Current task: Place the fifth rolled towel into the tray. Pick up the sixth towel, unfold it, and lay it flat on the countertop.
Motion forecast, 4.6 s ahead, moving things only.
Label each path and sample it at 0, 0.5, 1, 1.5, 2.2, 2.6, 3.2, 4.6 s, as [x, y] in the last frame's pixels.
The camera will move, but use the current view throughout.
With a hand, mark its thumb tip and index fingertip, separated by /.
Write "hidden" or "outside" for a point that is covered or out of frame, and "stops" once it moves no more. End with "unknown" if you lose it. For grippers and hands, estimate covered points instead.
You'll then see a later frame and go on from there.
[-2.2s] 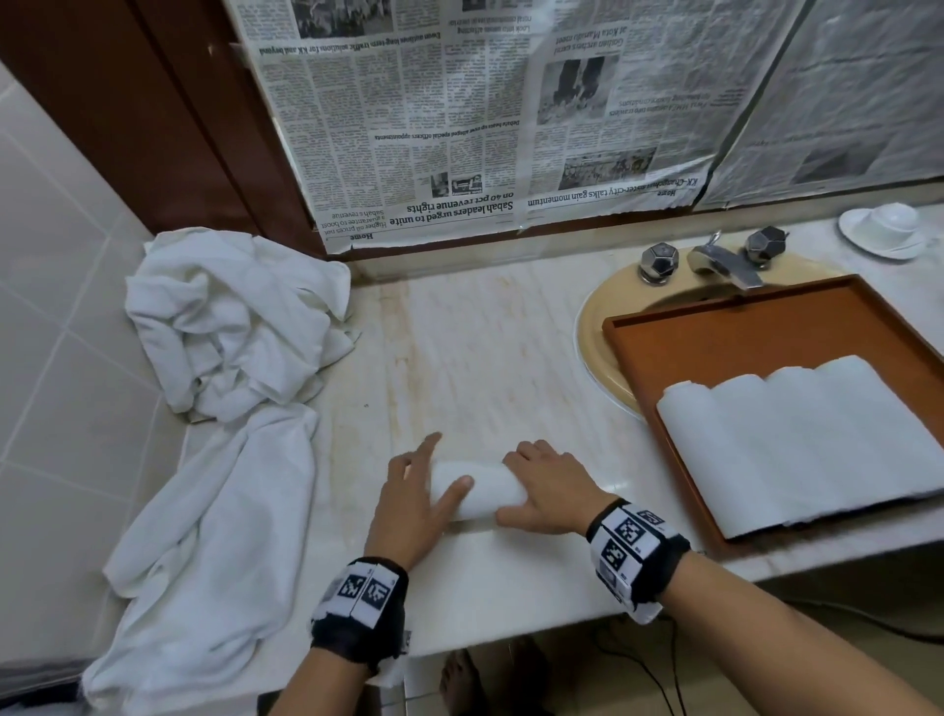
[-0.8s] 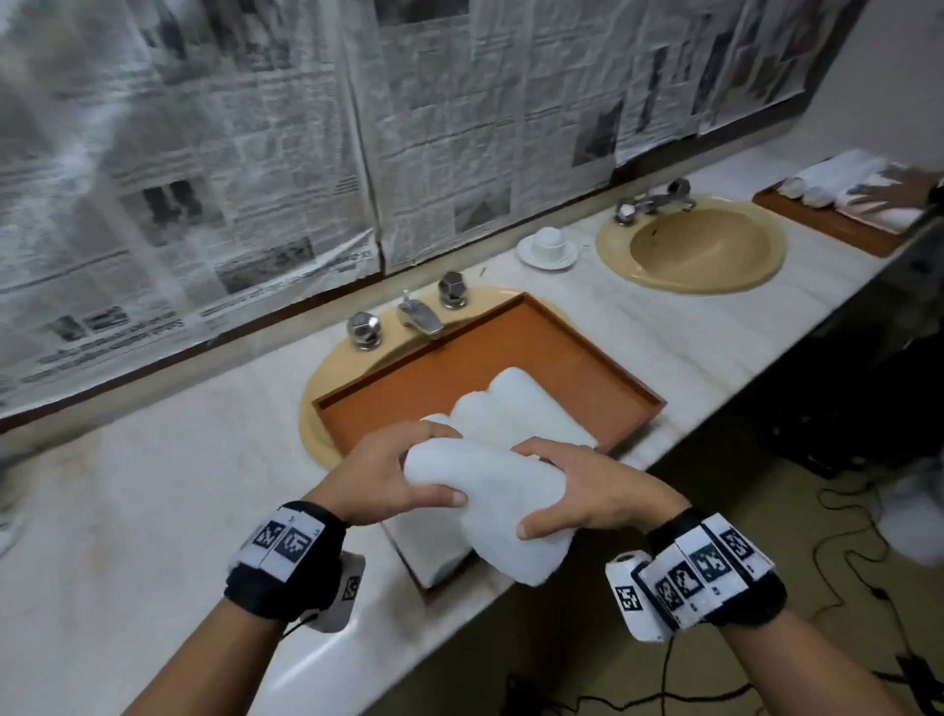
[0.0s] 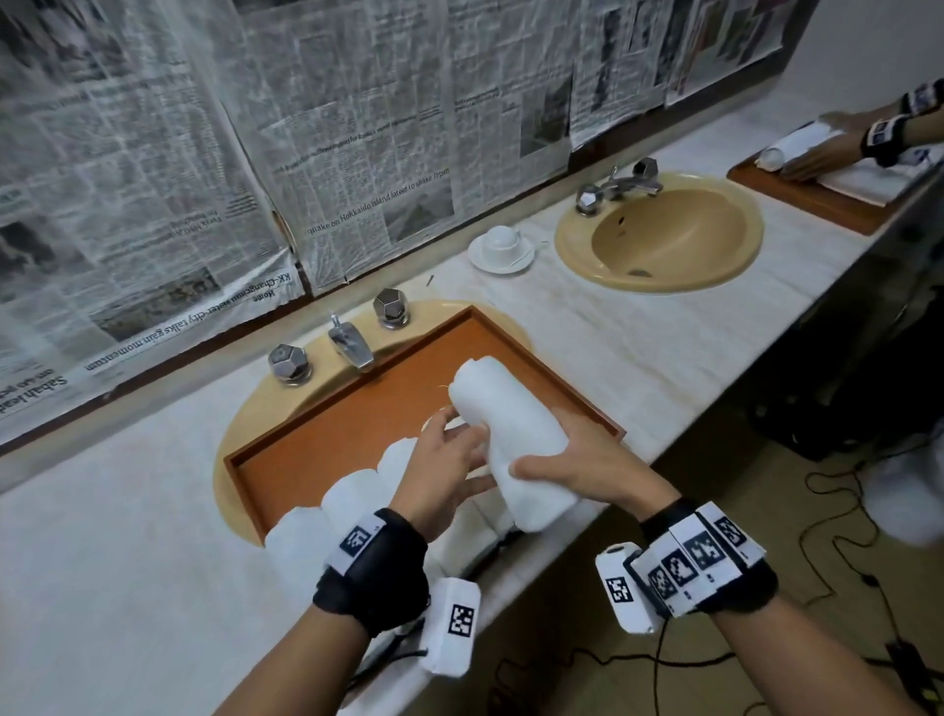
left hand: [490, 427]/[482, 406] [451, 380]/[475, 385] [464, 382]/[484, 385] [479, 390]/[475, 379] [504, 478]/[461, 419] [505, 488]/[455, 417] [507, 488]/[458, 416] outside/[37, 677]
right hand: [510, 468]/[519, 423] [482, 464]/[492, 422] [495, 460]/[500, 419] [500, 457]/[501, 418] [509, 414]/[516, 391] [510, 424]/[516, 430] [506, 446]/[519, 397] outside/[154, 603]

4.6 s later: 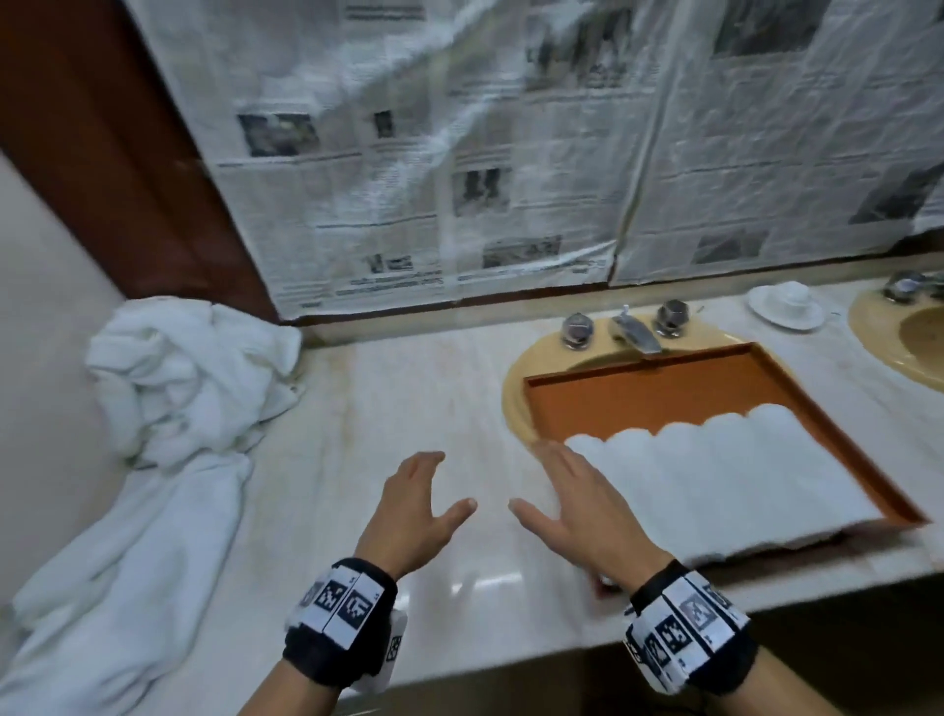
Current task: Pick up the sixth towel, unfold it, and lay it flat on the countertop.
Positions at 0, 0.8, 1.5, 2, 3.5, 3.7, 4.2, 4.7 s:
white hand towel with label: [133, 590] [98, 573] [127, 589] [255, 615] [285, 572] [297, 584] [349, 661] outside
left hand: [474, 495]/[443, 448] [148, 602]/[147, 597] [225, 581]/[220, 564] [333, 586]/[328, 589] [200, 599]/[180, 587] [197, 604]/[184, 609] [243, 633]/[235, 644] [290, 639]/[288, 639]
right hand: [514, 498]/[531, 437] [194, 600]/[207, 539] [273, 484]/[284, 501] [403, 503]/[408, 497] [280, 482]/[299, 445] [303, 491]/[327, 460] [392, 568]/[398, 559] [447, 633]/[440, 589]

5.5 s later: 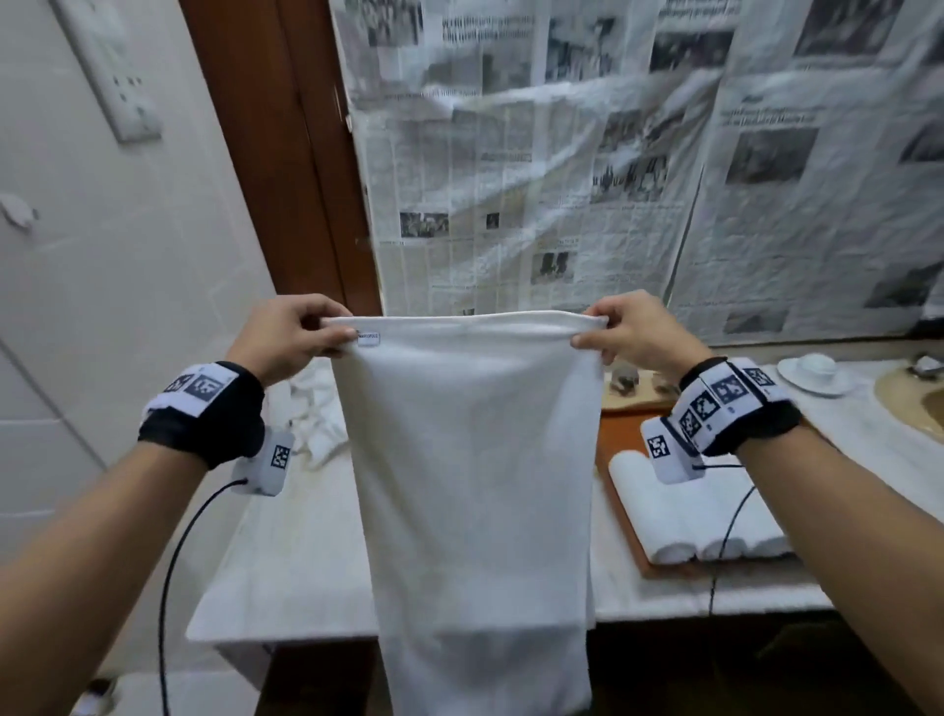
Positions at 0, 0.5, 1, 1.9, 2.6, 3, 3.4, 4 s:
white hand towel with label: [475, 517] [476, 482] [477, 497] [472, 565] [474, 571] [475, 582] stops
left hand: [355, 334]/[352, 329] [343, 296]/[340, 295] [353, 322]/[347, 326] [387, 393]/[390, 397] [408, 392]/[406, 388] [435, 427]/[422, 421] [439, 429]/[423, 416] [435, 477]/[420, 467]
right hand: [576, 341]/[583, 335] [595, 299]/[594, 299] [567, 321]/[568, 323] [533, 386]/[534, 390] [526, 384]/[531, 380] [502, 425]/[515, 409] [510, 422]/[519, 408] [524, 479]/[538, 464]

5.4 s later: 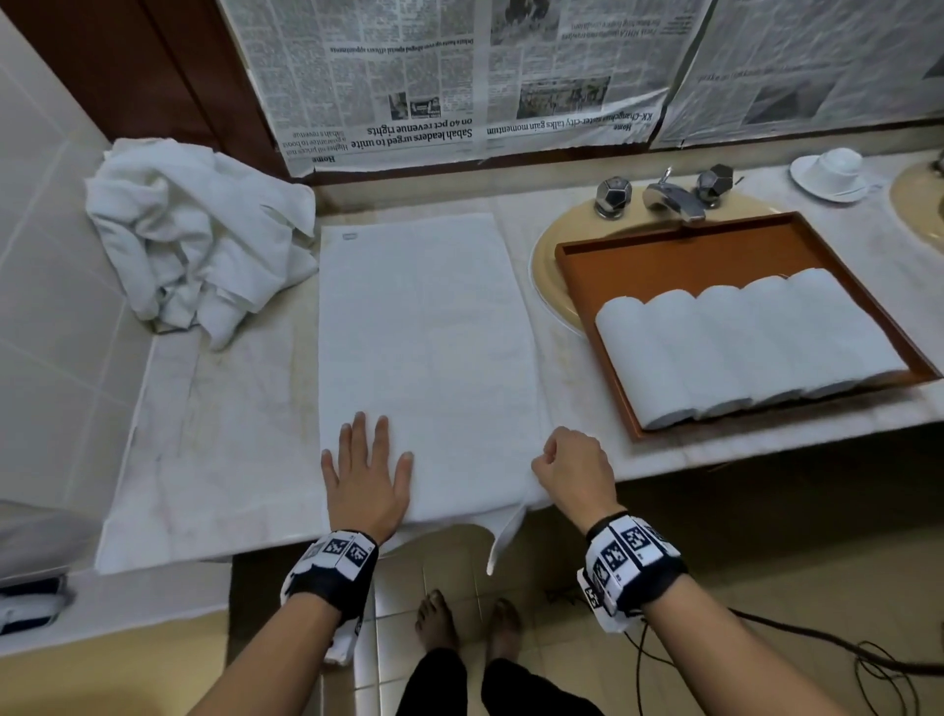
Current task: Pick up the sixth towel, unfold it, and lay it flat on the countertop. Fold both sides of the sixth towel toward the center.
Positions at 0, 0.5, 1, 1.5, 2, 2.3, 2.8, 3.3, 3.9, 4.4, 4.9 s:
white hand towel with label: [431, 391] [434, 395] [434, 395] [435, 396] [435, 396] [435, 396] [435, 396] [435, 396] [435, 396] [457, 392] [461, 388]
left hand: [404, 454]/[381, 419] [404, 454]/[379, 419] [405, 453]/[380, 419] [409, 457]/[387, 421] [404, 448]/[384, 411] [362, 428]/[343, 394] [395, 359]/[385, 337] [409, 297]/[399, 276] [392, 260]/[377, 238] [474, 229]/[461, 223] [497, 234]/[492, 239]
right hand: [545, 457]/[548, 459] [571, 462]/[581, 459] [587, 471]/[583, 467] [515, 459]/[522, 420] [482, 432]/[493, 393] [493, 395]/[508, 359] [454, 359]/[464, 344] [438, 305]/[441, 296] [460, 245]/[466, 226] [513, 268]/[515, 269] [512, 279]/[515, 276]

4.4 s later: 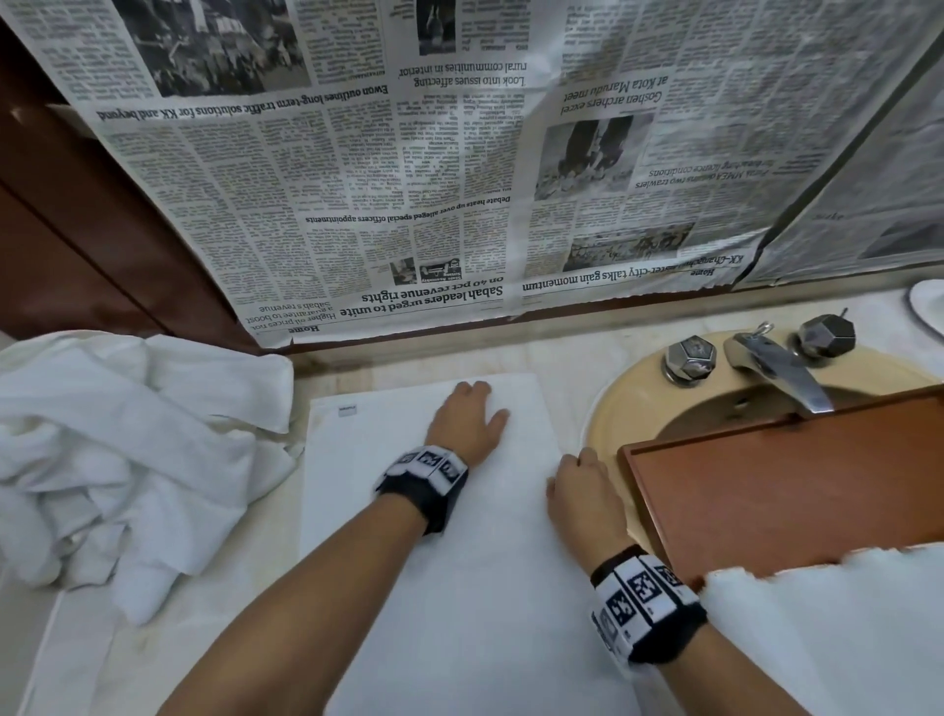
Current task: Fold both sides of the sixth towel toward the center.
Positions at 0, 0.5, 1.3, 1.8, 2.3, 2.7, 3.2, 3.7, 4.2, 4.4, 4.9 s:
white hand towel with label: [479, 590] [483, 583] [442, 592] [412, 596] [413, 599] [433, 617] [431, 634] [415, 618] [444, 595] [468, 601] [477, 569]
left hand: [504, 411]/[486, 392] [535, 414]/[528, 416] [413, 419]/[424, 431] [324, 438]/[330, 438] [323, 436]/[316, 439] [343, 507]/[325, 528] [326, 543]/[317, 562] [316, 638]/[289, 672] [343, 609]/[337, 632] [379, 578]/[376, 598] [386, 521]/[373, 539]
right hand: [561, 475]/[561, 468] [560, 494]/[563, 483] [459, 499]/[468, 503] [348, 536]/[349, 528] [335, 548]/[352, 542] [380, 625]/[388, 633] outside outside outside [435, 688]/[439, 686] [442, 682]/[440, 674]

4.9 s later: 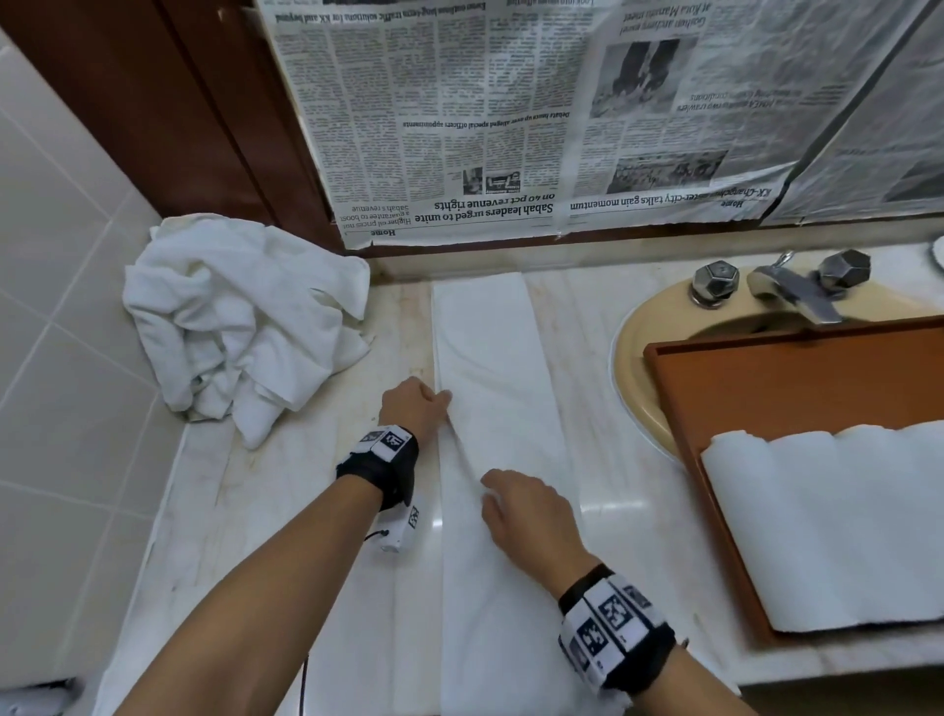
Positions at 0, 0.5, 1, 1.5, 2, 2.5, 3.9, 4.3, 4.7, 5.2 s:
white hand towel with label: [509, 465] [505, 463] [518, 457] [504, 455] [496, 495] [488, 517] [491, 555] [491, 597] [491, 573] [486, 594]
left hand: [445, 389]/[433, 403] [453, 376]/[439, 377] [510, 418]/[502, 378] [451, 395]/[438, 359] [455, 424]/[442, 389] [448, 511]/[435, 453] [451, 569]/[442, 496] [435, 656]/[423, 588] [434, 674]/[423, 625] outside/[453, 675]
right hand: [490, 493]/[487, 493] [470, 503]/[465, 495] [461, 505]/[452, 483] [467, 500]/[463, 483] [475, 568]/[475, 556] [471, 607]/[477, 612] outside outside outside/[574, 715] outside

